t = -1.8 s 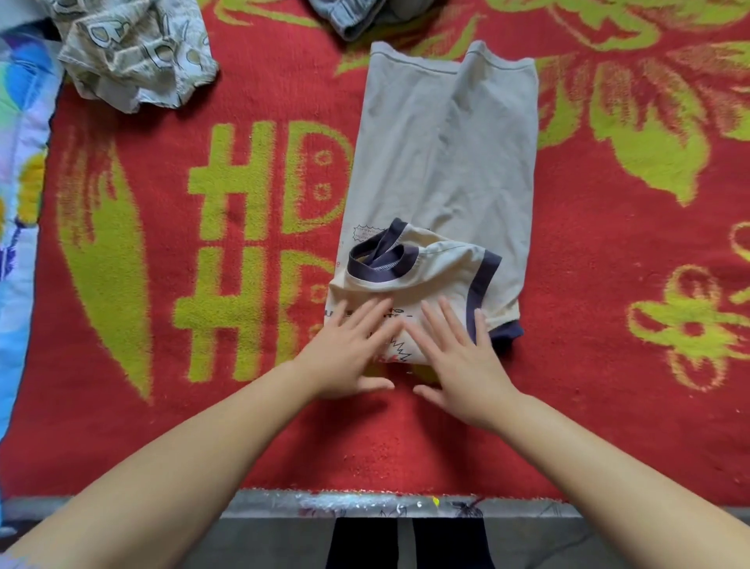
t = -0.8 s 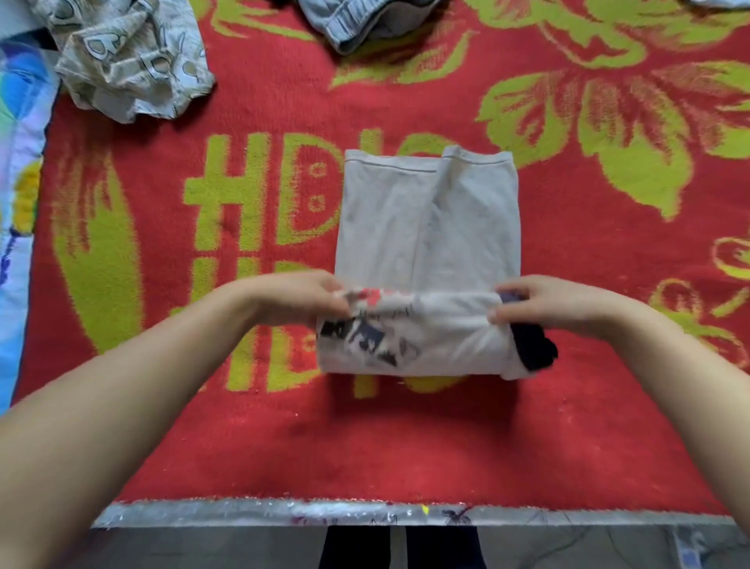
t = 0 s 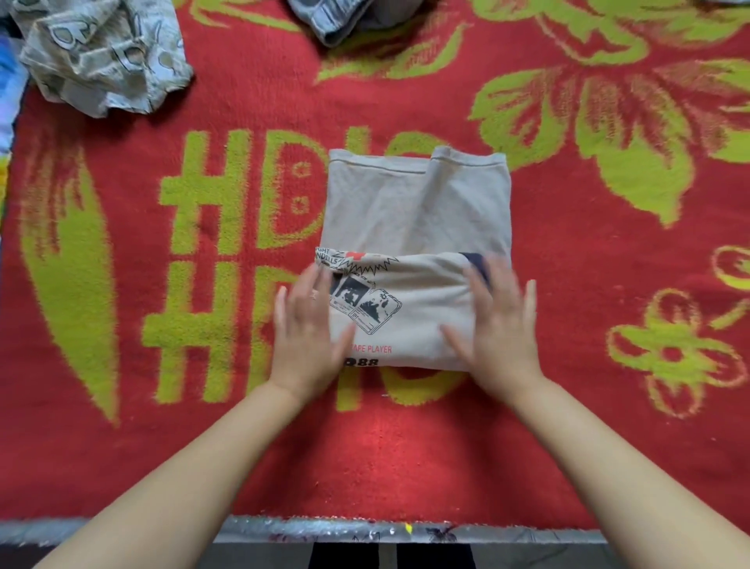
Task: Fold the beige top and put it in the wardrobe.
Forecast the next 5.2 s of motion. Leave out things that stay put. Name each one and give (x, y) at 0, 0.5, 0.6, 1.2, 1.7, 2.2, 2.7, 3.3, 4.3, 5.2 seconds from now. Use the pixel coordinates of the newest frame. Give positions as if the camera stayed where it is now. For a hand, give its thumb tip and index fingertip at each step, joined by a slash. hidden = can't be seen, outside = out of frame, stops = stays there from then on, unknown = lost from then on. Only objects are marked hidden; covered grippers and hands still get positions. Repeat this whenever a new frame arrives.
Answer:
beige top: (416, 264) (415, 279) (417, 306) (407, 287) (408, 284) (395, 265) outside hidden outside outside
left hand: (354, 317)/(323, 269) (329, 355)/(370, 350) (328, 339)/(336, 345) (305, 258)/(307, 266) (384, 353)/(392, 281) (332, 278)/(356, 213) unknown
right hand: (439, 322)/(465, 265) (491, 349)/(451, 350) (524, 339)/(505, 353) (494, 235)/(497, 241) (427, 348)/(406, 276) (447, 260)/(393, 218) unknown

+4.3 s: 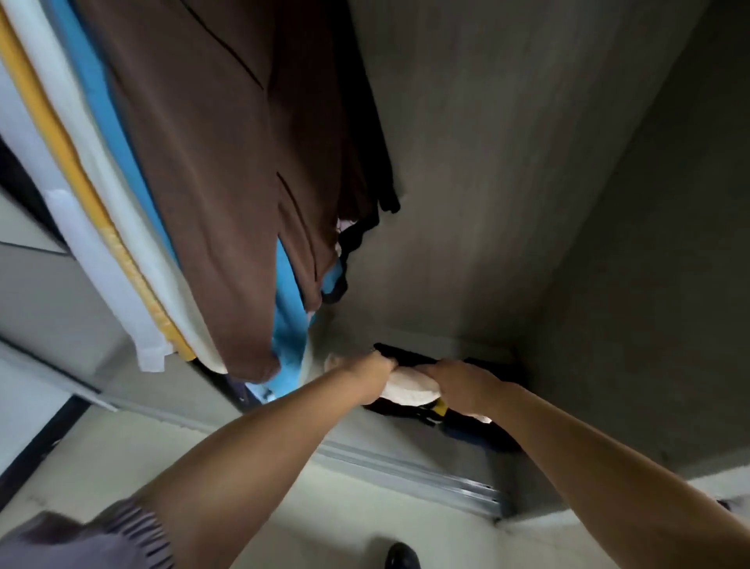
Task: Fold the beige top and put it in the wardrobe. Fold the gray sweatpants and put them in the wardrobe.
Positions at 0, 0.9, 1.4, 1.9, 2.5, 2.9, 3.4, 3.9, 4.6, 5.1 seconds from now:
left hand: (376, 376)/(390, 368) (383, 387)/(398, 368) (407, 353)/(413, 339) (410, 246)/(424, 217) (644, 409)/(684, 369) unknown
right hand: (438, 386)/(410, 363) (410, 396)/(414, 372) (425, 346)/(429, 349) (461, 262)/(466, 277) outside/(740, 475) unknown

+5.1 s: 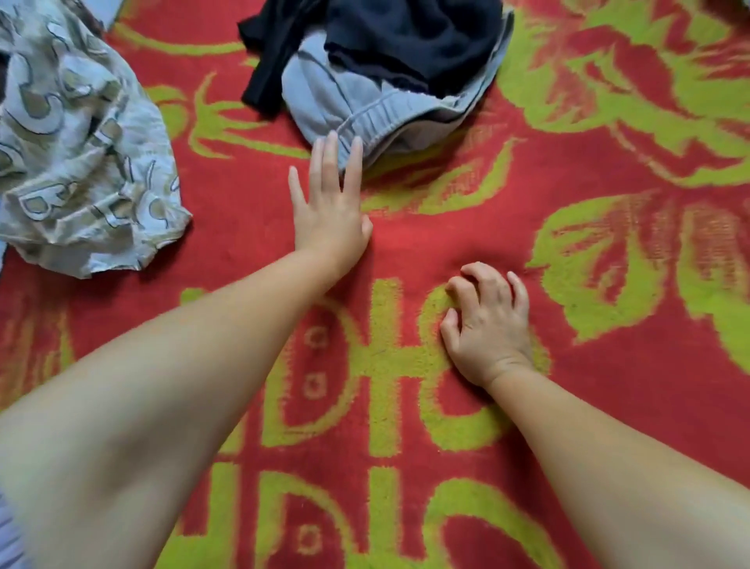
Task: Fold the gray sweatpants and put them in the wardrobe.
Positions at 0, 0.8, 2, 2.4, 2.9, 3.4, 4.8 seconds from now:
gray sweatpants: (369, 111) (394, 255) hidden hidden hidden hidden outside
black garment: (398, 38) (423, 86) hidden hidden (556, 212) stops
left hand: (361, 214)/(350, 139) (375, 359)/(379, 320) unknown
right hand: (451, 310)/(455, 287) (445, 338)/(451, 303) unknown

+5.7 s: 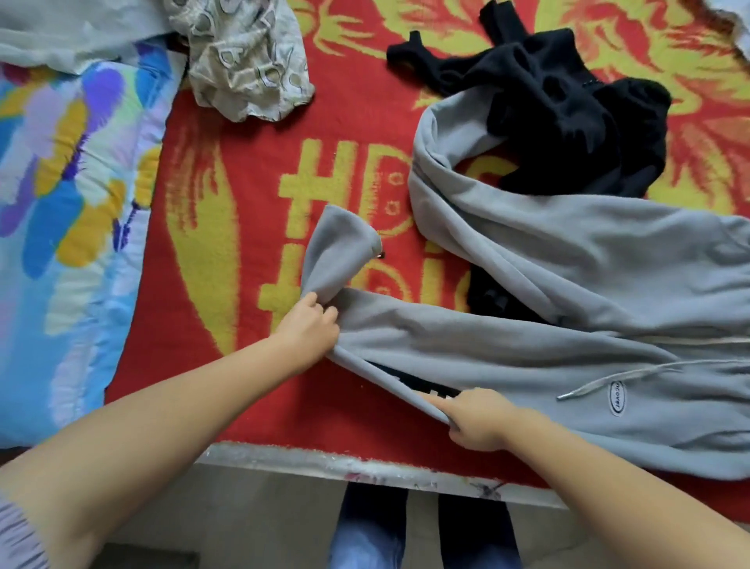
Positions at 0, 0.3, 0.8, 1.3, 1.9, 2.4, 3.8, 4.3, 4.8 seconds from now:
gray sweatpants: (562, 328) (546, 330) (521, 331) (502, 324) (490, 327) (517, 320) (495, 291) (457, 288) (464, 282)
left hand: (312, 348)/(311, 341) (241, 359)/(249, 347) (266, 266)/(245, 269) (213, 302)/(189, 298) (200, 344)/(211, 340) (286, 332)/(280, 338) (253, 209)/(256, 196) (261, 209)/(259, 172) (246, 170)/(263, 162)
right hand: (449, 418)/(408, 383) (456, 448)/(407, 419) (423, 321)/(429, 320) (430, 331)/(427, 306) (358, 379)/(366, 367) (409, 299)/(402, 287) (464, 326)/(446, 313) (466, 229)/(456, 211) (506, 202)/(513, 190)

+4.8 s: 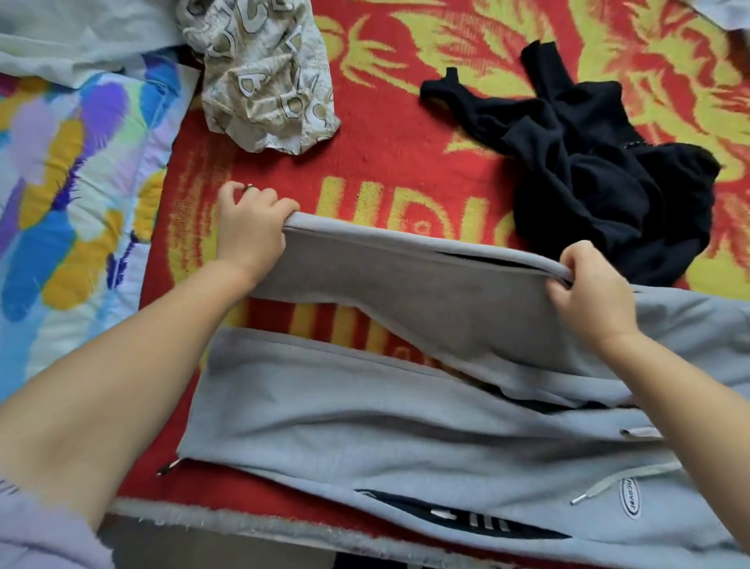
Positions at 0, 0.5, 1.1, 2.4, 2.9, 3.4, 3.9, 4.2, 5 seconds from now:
gray sweatpants: (516, 393) (513, 468) (500, 454) (566, 492) (596, 484) (590, 486) (557, 475) (539, 466) (473, 461)
left hand: (264, 221)/(283, 209) (200, 454)/(230, 427) (567, 444)/(560, 443) (618, 539)/(610, 489) (520, 526)/(522, 493) (486, 531)/(495, 513) (367, 515)/(383, 506) (333, 417)/(328, 390) (245, 376)/(255, 383)
right hand: (551, 278)/(561, 269) (464, 502)/(485, 508) (726, 355)/(680, 330) outside outside (594, 560)/(565, 532) (517, 533)/(485, 509) (493, 440)/(478, 420) (371, 511)/(350, 500)

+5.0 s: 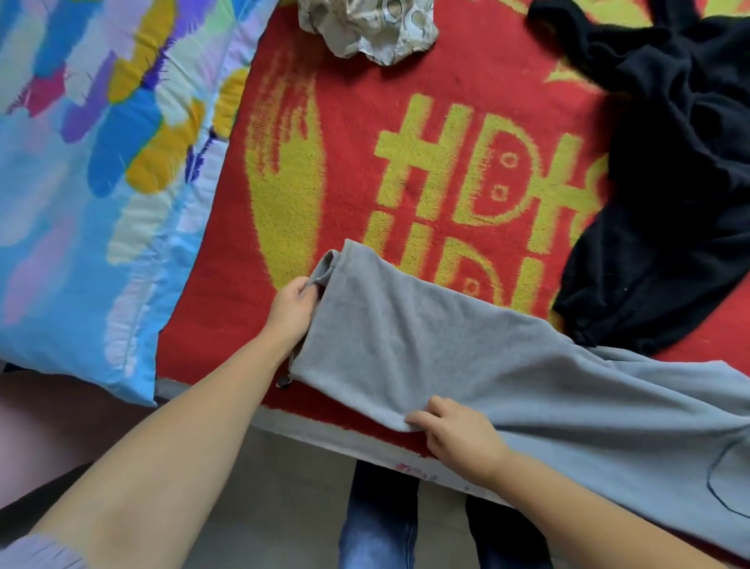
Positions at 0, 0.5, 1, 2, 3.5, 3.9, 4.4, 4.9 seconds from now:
gray sweatpants: (539, 393) (562, 398) (678, 444) (688, 455) outside outside outside outside
left hand: (314, 286)/(321, 295) (345, 305)/(343, 291) (601, 449)/(614, 368) (488, 433)/(465, 406) (733, 383)/(708, 381) (718, 383)/(680, 387) (674, 367)/(637, 365) (666, 427)/(715, 461)
right hand: (427, 427)/(406, 416) (412, 362)/(440, 316) (618, 365)/(627, 363) (610, 463)/(653, 427) outside (703, 544)/(699, 552) (640, 553)/(617, 546) (609, 473)/(718, 497)

